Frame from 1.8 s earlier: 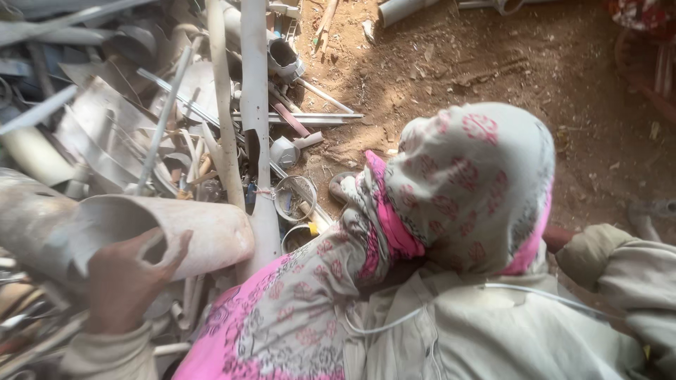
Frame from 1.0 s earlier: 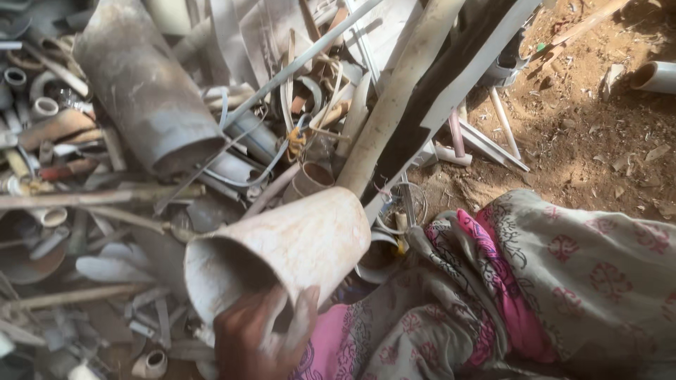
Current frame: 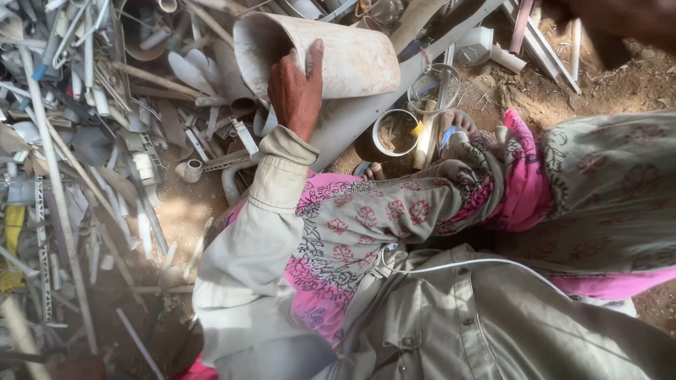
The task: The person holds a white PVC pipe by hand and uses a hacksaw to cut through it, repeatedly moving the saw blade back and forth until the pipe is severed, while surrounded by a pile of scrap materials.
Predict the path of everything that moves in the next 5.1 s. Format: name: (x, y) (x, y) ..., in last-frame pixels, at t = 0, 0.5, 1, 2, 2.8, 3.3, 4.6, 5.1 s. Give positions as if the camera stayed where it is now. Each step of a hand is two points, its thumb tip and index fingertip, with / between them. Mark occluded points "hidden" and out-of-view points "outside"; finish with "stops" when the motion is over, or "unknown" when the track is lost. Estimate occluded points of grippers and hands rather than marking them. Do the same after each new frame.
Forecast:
short wide white PVC pipe with rusty stains: (317, 58) (309, 86) (313, 79) (320, 90) (324, 92) (315, 95) (328, 100) (331, 104)
red hacksaw blade with blue handle: (440, 57) (329, 90) (358, 78) (361, 105) (355, 99) (393, 20) (374, 91) (333, 114)
left hand: (319, 44)/(307, 68) (267, 68)/(281, 90) (251, 75)/(259, 94) (287, 65)/(292, 79) (311, 73)/(318, 93) (272, 76)/(281, 88) (265, 73)/(289, 95) (269, 97)/(285, 118)

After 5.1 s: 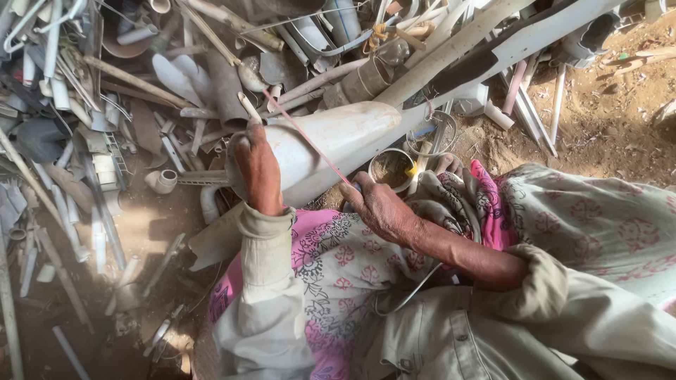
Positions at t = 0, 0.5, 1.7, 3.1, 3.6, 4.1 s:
short wide white PVC pipe with rusty stains: (315, 139) (314, 142) (308, 144) (312, 141) (307, 133) (328, 128)
red hacksaw blade with blue handle: (309, 142) (366, 128) (371, 134) (355, 130) (282, 149) (328, 134)
left hand: (249, 123)/(261, 144) (241, 128)/(256, 140) (261, 114)/(272, 137) (237, 119)/(249, 129) (227, 134)/(231, 123) (302, 141)/(312, 144)
right hand: (391, 177)/(370, 168) (374, 173)/(382, 169) (382, 161)/(387, 168) (385, 174)/(370, 159) (353, 204)/(348, 184) (363, 172)/(368, 179)

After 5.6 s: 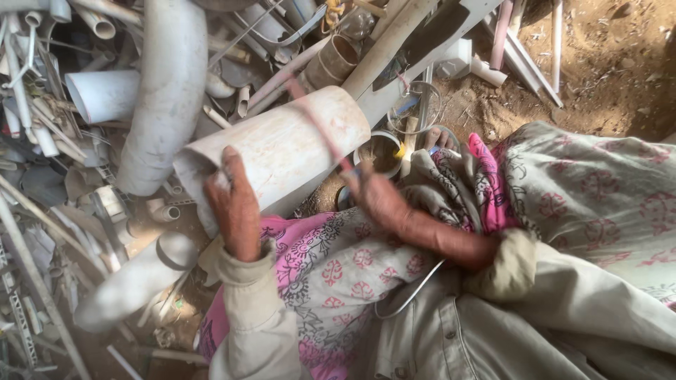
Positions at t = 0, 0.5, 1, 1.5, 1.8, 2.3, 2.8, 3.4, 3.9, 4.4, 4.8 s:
red hacksaw blade with blue handle: (322, 129) (363, 105) (354, 99) (364, 114) (331, 106) (358, 115) (293, 117) (355, 107) (293, 120) (286, 125) (289, 118)
left hand: (227, 150)/(225, 162) (251, 142)/(277, 157) (267, 174)/(263, 166) (259, 153)/(277, 190) (253, 153)/(270, 189) (270, 157)/(267, 181) (250, 158)/(270, 183) (215, 161)/(225, 147) (225, 166)/(254, 154) (233, 176)/(270, 180) (240, 170)/(272, 175)
right hand: (362, 176)/(360, 162) (375, 145)/(384, 147) (377, 154)/(386, 143) (370, 150)/(371, 164) (350, 162)/(354, 176) (358, 147)/(363, 174) (329, 175)/(329, 186) (340, 154)/(340, 173) (325, 174)/(324, 184) stops

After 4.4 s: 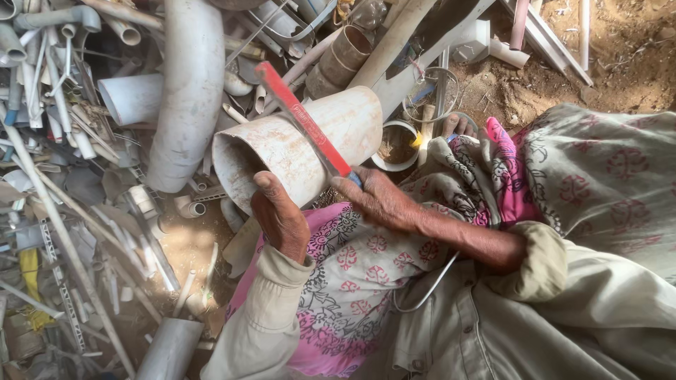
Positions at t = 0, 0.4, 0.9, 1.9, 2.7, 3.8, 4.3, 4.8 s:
short wide white PVC pipe with rusty stains: (299, 146) (300, 141) (301, 141) (288, 146) (285, 143) (295, 145) (295, 136) (295, 137)
red hacksaw blade with blue handle: (307, 123) (311, 116) (337, 99) (339, 109) (327, 119) (347, 98) (280, 131) (295, 116)
left hand: (257, 178)/(293, 179) (264, 174)/(296, 175) (268, 171)/(303, 171) (253, 152)/(288, 156) (239, 152)/(275, 155) (267, 160)/(294, 181) (267, 160)/(289, 188) (259, 164)/(289, 167)
right hand: (345, 172)/(346, 181) (347, 170)/(346, 178) (352, 161)/(351, 173) (350, 165)/(356, 176) (347, 174)/(353, 175) (364, 143)/(375, 180) (335, 180)/(337, 193) (344, 172)/(347, 189)

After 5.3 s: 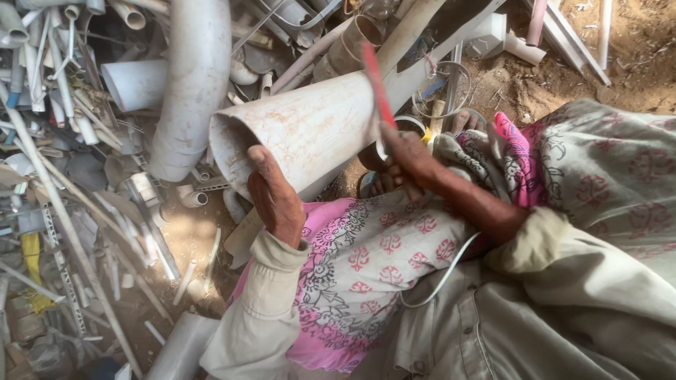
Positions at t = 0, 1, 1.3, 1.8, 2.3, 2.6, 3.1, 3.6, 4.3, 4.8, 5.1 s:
short wide white PVC pipe with rusty stains: (296, 130) (292, 131) (290, 133) (295, 139) (279, 141) (272, 142) (265, 132) (308, 124) (303, 113) (307, 108) (303, 114)
red hacksaw blade with blue handle: (378, 90) (275, 148) (310, 119) (295, 128) (375, 103) (373, 113) (357, 156) (343, 107) (345, 73) (327, 105) (329, 114)
left hand: (270, 161)/(274, 160) (239, 162)/(263, 141) (256, 162)/(244, 138) (253, 167)/(234, 144) (240, 148)/(240, 133) (215, 142)/(203, 134) (213, 137)/(197, 137) (233, 139)/(238, 135) (239, 130)/(241, 129) (240, 128)/(235, 133) (241, 131)/(240, 124)
right hand: (363, 139)/(366, 166) (332, 193)/(335, 200) (343, 175)/(351, 196) (339, 177)/(344, 190) (366, 151)/(370, 171) (370, 168)/(376, 186) (381, 199)/(392, 200) (386, 164)/(389, 147) (388, 132)/(388, 113) (405, 137)/(404, 122) (393, 151)/(402, 137)

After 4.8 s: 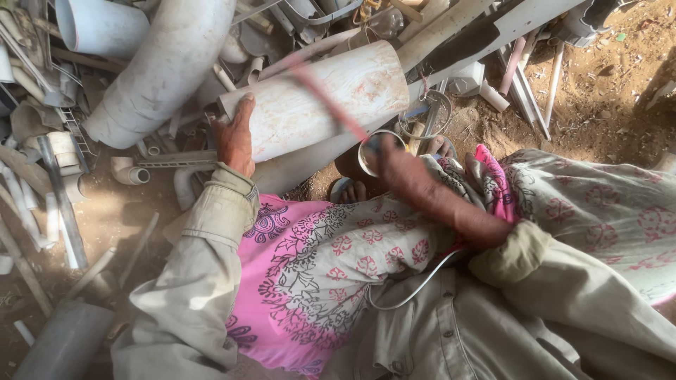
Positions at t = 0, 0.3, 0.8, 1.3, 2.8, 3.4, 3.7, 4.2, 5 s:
short wide white PVC pipe with rusty stains: (315, 100) (315, 100) (316, 104) (319, 98) (318, 104) (315, 125) (315, 113) (311, 113) (317, 112)
red hacksaw blade with blue handle: (331, 106) (330, 113) (409, 75) (346, 111) (396, 80) (340, 142) (356, 126) (359, 135) (400, 122)
left hand: (249, 96)/(237, 102) (256, 94)/(252, 91) (263, 94)/(261, 95) (251, 92)/(252, 95) (249, 100)/(243, 103) (246, 117)/(251, 122) (253, 100)/(247, 112) (247, 96)/(251, 105) (257, 90)/(252, 98)
right hand: (392, 152)/(393, 139) (379, 161)/(389, 151) (408, 144)/(417, 127) (384, 164)/(399, 151) (409, 144)/(415, 140) (373, 190)/(386, 186) (384, 181)/(395, 168) (390, 180)/(403, 179) (392, 178)/(410, 181)

